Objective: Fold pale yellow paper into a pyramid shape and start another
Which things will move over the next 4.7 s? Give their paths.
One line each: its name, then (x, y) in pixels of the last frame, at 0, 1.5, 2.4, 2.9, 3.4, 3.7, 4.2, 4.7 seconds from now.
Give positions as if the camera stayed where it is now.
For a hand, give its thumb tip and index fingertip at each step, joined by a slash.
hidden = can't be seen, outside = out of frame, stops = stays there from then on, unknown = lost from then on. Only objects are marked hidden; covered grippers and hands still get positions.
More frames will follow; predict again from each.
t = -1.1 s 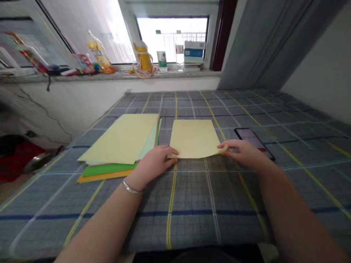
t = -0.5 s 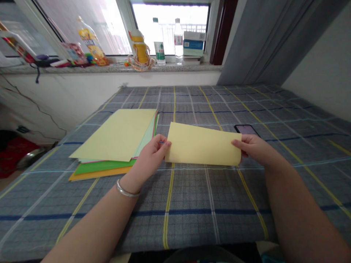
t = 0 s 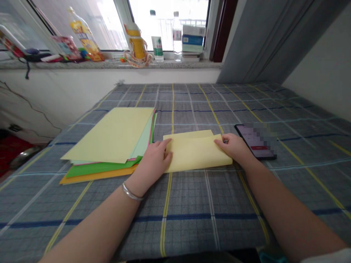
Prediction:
pale yellow sheet of paper: (196, 151) (201, 161) (196, 159) stops
left hand: (171, 152)/(170, 141) (175, 152)/(168, 135) (170, 145)/(170, 138) (171, 144)/(169, 134) stops
right hand: (215, 141)/(221, 147) (218, 147)/(222, 146) (217, 140)/(215, 132) (218, 138)/(218, 131) stops

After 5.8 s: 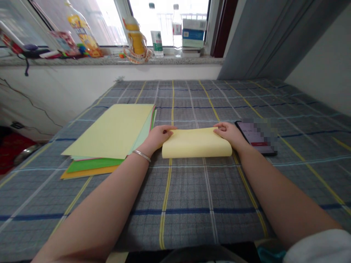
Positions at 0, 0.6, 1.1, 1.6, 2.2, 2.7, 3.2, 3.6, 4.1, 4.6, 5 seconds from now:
left hand: (173, 133)/(176, 130) (172, 133)/(176, 131) (173, 134)/(177, 133) (178, 138)/(182, 137) (195, 154)/(185, 136) (191, 152)/(190, 138) (199, 161)/(196, 140) (199, 162)/(196, 141) (198, 159)/(196, 141) (199, 163)/(196, 141) (193, 168)/(194, 141)
right hand: (214, 131)/(213, 129) (214, 131)/(212, 130) (214, 132)/(212, 131) (214, 131)/(212, 131) (214, 131)/(212, 130) (214, 131)/(212, 130) (214, 132)/(211, 130) (211, 133)/(210, 125) (197, 166)/(205, 159) (196, 167)/(207, 160) (203, 166)/(208, 158)

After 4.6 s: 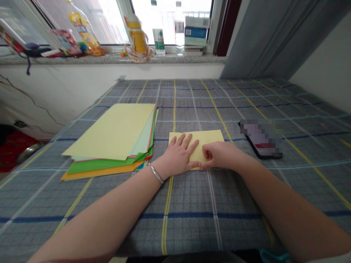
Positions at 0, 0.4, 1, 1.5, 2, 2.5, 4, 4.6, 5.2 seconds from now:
pale yellow sheet of paper: (199, 149) (199, 150) (198, 150) (198, 150) (198, 149) (198, 144) (192, 135) stops
left hand: (201, 165)/(198, 141) (195, 170)/(196, 142) (181, 169)/(189, 144) (168, 170)/(181, 146) (171, 173)/(181, 147) (182, 162)/(194, 152) (190, 146)/(188, 149) (187, 146)/(187, 147) (193, 152)/(189, 151)
right hand: (198, 169)/(210, 161) (205, 168)/(211, 159) (219, 168)/(223, 159) (226, 168)/(227, 160) unknown

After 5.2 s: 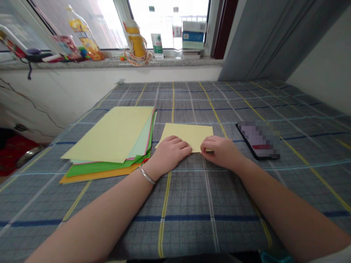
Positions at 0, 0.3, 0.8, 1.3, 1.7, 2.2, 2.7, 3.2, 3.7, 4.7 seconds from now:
pale yellow sheet of paper: (188, 137) (192, 137) (198, 137) (199, 138) (201, 138) (195, 141) (193, 143) (199, 149) (214, 137) (198, 151)
left hand: (191, 154)/(187, 153) (187, 151)/(182, 152) (174, 147)/(170, 148) (175, 147)/(173, 145) (180, 151)/(174, 144) (175, 144)/(173, 140) (184, 137)/(185, 135) (193, 146)/(201, 143) (190, 148)/(191, 143) (189, 145)/(189, 145)
right hand: (203, 151)/(205, 154) (209, 148)/(211, 151) (217, 150)/(218, 152) (227, 150)/(213, 140) (234, 141)/(224, 137) (218, 139)/(217, 141) (204, 145)/(205, 147) (202, 143)/(204, 146) (221, 131)/(224, 134) (202, 145)/(209, 146)

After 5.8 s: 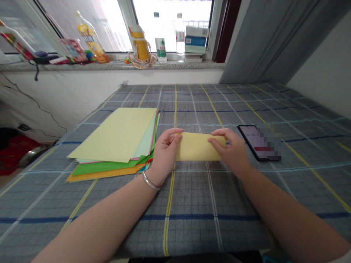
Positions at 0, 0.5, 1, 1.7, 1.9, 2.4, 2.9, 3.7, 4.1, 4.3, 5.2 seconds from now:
left hand: (182, 136)/(182, 132) (176, 133)/(172, 128) (182, 135)/(177, 131) (181, 136)/(176, 130) (181, 136)/(177, 131) (182, 137)/(180, 131) (180, 140)/(181, 137) (179, 142)/(184, 139) (185, 144)/(186, 145) (190, 149)/(189, 145) (195, 156)/(192, 141)

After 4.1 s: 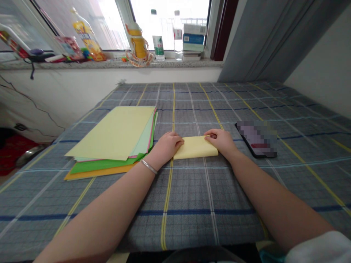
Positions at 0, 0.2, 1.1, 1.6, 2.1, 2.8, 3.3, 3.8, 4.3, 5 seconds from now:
left hand: (182, 142)/(184, 143) (188, 146)/(187, 143) (193, 154)/(190, 139) (194, 155)/(189, 139) (191, 153)/(189, 139) (191, 162)/(188, 140) (180, 160)/(183, 142) (176, 161)/(182, 144) (175, 162)/(182, 144) (187, 160)/(187, 141)
right hand: (206, 138)/(204, 136) (206, 138)/(204, 136) (206, 137)/(204, 136) (203, 140)/(200, 137) (194, 156)/(199, 154) (200, 160)/(209, 154) (206, 159)/(215, 154) (213, 159)/(222, 154) (216, 160)/(222, 154) (203, 161)/(201, 154)

